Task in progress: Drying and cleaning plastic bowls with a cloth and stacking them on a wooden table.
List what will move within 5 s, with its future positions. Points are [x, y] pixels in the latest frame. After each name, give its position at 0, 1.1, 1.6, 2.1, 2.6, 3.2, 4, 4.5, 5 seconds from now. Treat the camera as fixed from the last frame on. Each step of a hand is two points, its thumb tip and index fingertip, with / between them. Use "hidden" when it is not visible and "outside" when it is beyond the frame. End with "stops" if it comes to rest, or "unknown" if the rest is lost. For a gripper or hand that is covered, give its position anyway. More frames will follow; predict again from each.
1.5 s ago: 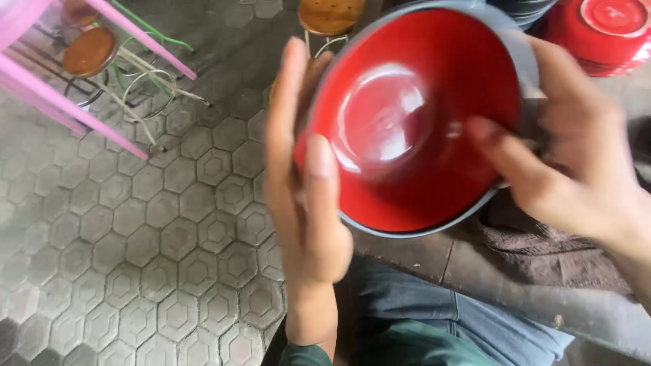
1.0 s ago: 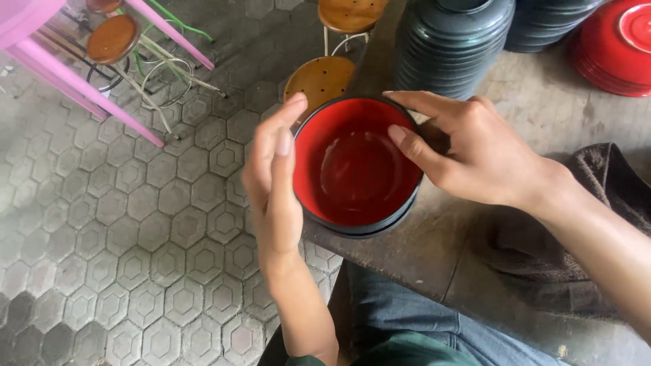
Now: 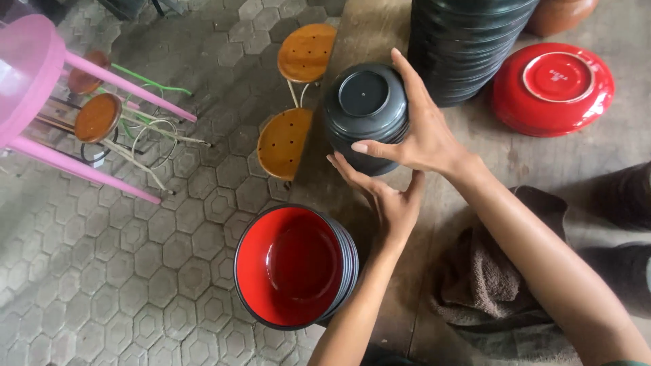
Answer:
black bowl with red interior: [366, 102] [401, 137] [411, 136] [486, 187] [502, 172] [506, 232] [503, 230] [526, 244] [508, 269]
brown cloth: [498, 274] [498, 274] [498, 274] [498, 274] [498, 274] [498, 295] [525, 328] [541, 341] [529, 341]
left hand: [418, 169]/[339, 157] [427, 193]/[352, 171] [434, 200]/[354, 175] [393, 214]/[423, 177] [457, 185]/[469, 161] [494, 232]/[478, 256] [491, 235]/[486, 241] [524, 256]/[505, 258] [508, 275]/[470, 286]
right hand: [360, 149]/[395, 55] [383, 190]/[441, 103] [391, 198]/[472, 105] [464, 260]/[599, 191] [580, 223]/[581, 249] [522, 220]/[517, 211] [560, 238]/[549, 225] [585, 255]/[611, 254] [525, 316]/[564, 251]

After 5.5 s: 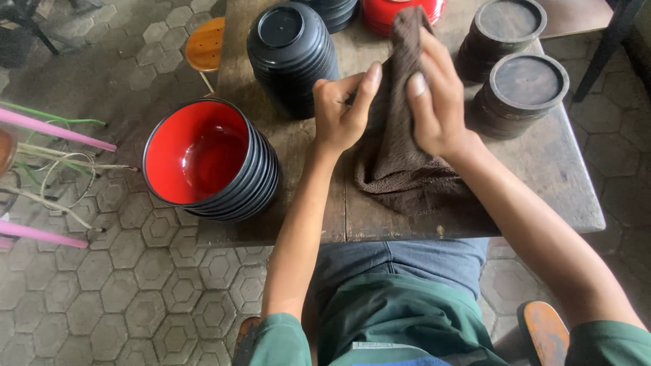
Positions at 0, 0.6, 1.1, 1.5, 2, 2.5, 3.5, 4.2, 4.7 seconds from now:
black bowl with red interior: [378, 89] [381, 88] [397, 97] [373, 97] [379, 99] [378, 100] [369, 95] [381, 113] [369, 104]
brown cloth: [403, 127] [406, 129] [427, 140] [401, 125] [406, 118] [414, 125] [401, 127] [413, 148] [405, 120]
left hand: [374, 71]/[358, 109] [362, 64]/[358, 99] [366, 68]/[353, 96] [328, 51]/[346, 93] [318, 59]/[337, 98] [309, 51]/[336, 97] [333, 53]/[317, 101] [353, 57]/[372, 97] [307, 56]/[328, 100]
right hand: [416, 85]/[399, 46] [420, 73]/[399, 43] [457, 42]/[459, 75] [409, 89]/[398, 67] [382, 117]/[373, 100] [426, 90]/[406, 63] [408, 98]/[390, 52] [407, 86]/[422, 110] [386, 109]/[371, 73]

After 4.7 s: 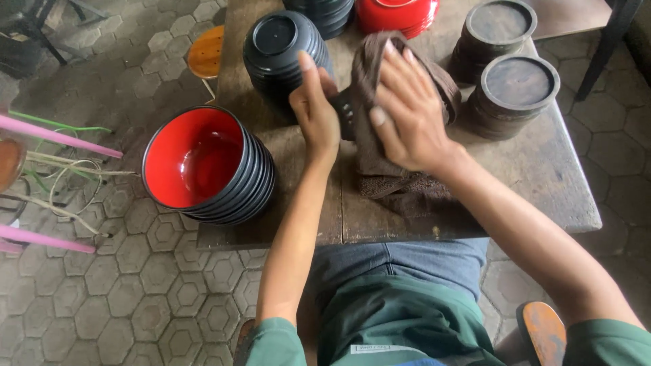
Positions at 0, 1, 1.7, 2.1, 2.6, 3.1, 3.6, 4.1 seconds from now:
black bowl with red interior: [361, 108] [370, 106] [360, 100] [356, 94] [349, 88] [377, 106] [353, 75] [377, 77]
brown cloth: [397, 122] [416, 152] [399, 128] [398, 129] [405, 124] [413, 146] [402, 125] [409, 131]
left hand: [299, 61]/[322, 104] [299, 53]/[333, 100] [296, 53]/[322, 95] [291, 53]/[316, 95] [272, 51]/[295, 97] [333, 70]/[360, 80] [289, 53]/[312, 70] [323, 58]/[344, 57]
right hand: [377, 112]/[363, 77] [434, 67]/[421, 85] [406, 96]/[392, 60] [411, 92]/[396, 56] [420, 101]/[399, 68] [447, 62]/[454, 97] [408, 100]/[392, 60] [445, 68]/[421, 34]

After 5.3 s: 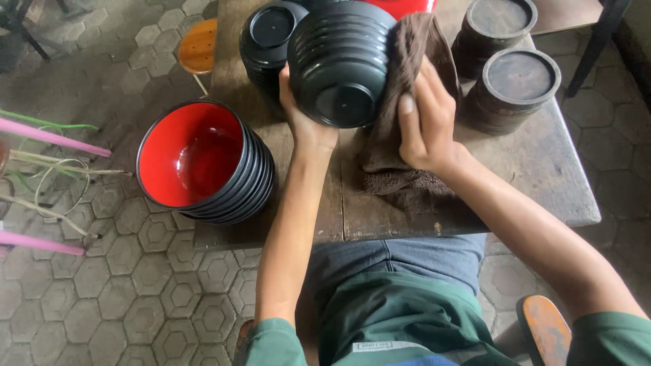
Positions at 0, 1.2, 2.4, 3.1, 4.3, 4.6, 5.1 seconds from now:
black bowl with red interior: [343, 63] [349, 48] [342, 64] [369, 76] [339, 62] [342, 57] [341, 63]
brown cloth: [405, 112] [391, 116] [395, 118] [410, 119] [387, 125] [389, 138] [391, 123]
left hand: [298, 51]/[323, 40] [324, 58]/[335, 87] [279, 49]/[301, 37] [321, 52]/[327, 75] [274, 55]/[292, 33] [280, 52]/[302, 54] [277, 55]/[311, 32]
right hand: [412, 94]/[391, 58] [370, 120]/[361, 91] [395, 107]/[380, 72] [445, 62]/[418, 28] [387, 111]/[369, 76] [378, 133]/[361, 110] [403, 93]/[398, 53]

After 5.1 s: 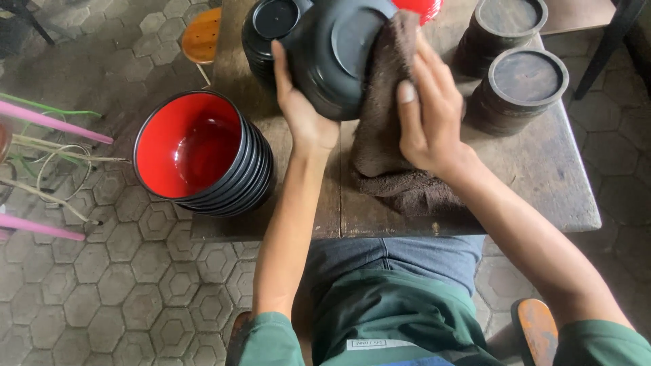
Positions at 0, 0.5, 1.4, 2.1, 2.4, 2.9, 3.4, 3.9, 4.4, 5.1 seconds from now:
black bowl with red interior: [344, 57] [381, 60] [369, 48] [369, 45] [383, 43] [390, 47] [380, 50] [378, 52] [377, 48] [373, 61]
brown cloth: [392, 120] [403, 125] [414, 132] [401, 128] [405, 125] [412, 133] [412, 132] [407, 122] [403, 129] [402, 127]
left hand: [278, 47]/[314, 24] [358, 75]/[350, 109] [310, 46]/[323, 16] [330, 88]/[317, 23] [336, 73]/[331, 20] [373, 59]/[364, 37] [365, 65]/[342, 25] [361, 64]/[337, 21] [328, 65]/[326, 22] [326, 52]/[329, 27]
right hand: [405, 90]/[402, 48] [427, 58]/[410, 20] [456, 41]/[438, 2] [354, 123]/[350, 109] [354, 135]/[347, 88] [380, 136]/[356, 103] [381, 142]/[349, 101] [393, 109]/[366, 96] [373, 144]/[348, 105] [382, 120]/[356, 107]

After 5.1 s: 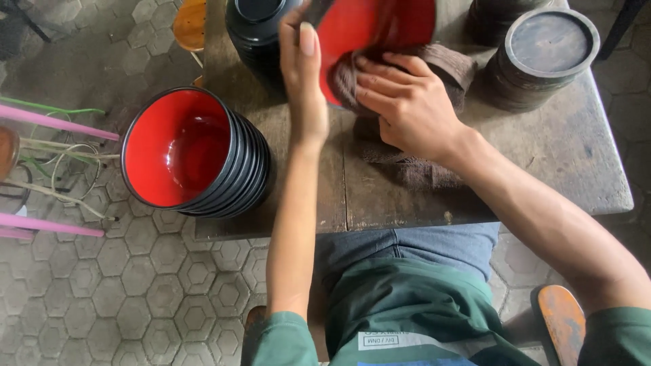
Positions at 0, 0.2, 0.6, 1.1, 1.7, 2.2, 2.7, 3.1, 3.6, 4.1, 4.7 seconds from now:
black bowl with red interior: [371, 41] [389, 27] [409, 27] [373, 38] [386, 35] [403, 32] [393, 41] [381, 38] [408, 31] [372, 36] [432, 37]
brown cloth: [407, 112] [409, 109] [413, 113] [412, 102] [414, 111] [420, 109] [406, 116] [414, 110] [420, 115] [411, 115] [400, 128]
left hand: [317, 34]/[320, 4] [323, 29]/outside [333, 41]/[346, 5] [319, 35]/[319, 1] [343, 31]/[345, 30] [362, 49]/[354, 8] [335, 39]/[343, 32] [337, 41]/[340, 4] [345, 50]/[351, 5] [304, 32]/[312, 17] [358, 54]/outside
right hand: [385, 106]/[355, 93] [370, 123]/[345, 81] [369, 116]/[354, 67] [373, 107]/[362, 62] [379, 122]/[351, 73] [389, 95]/[358, 60] [377, 129]/[347, 74] [396, 97]/[369, 85] [371, 129]/[353, 56] [392, 103]/[363, 88] [391, 148]/[376, 34]

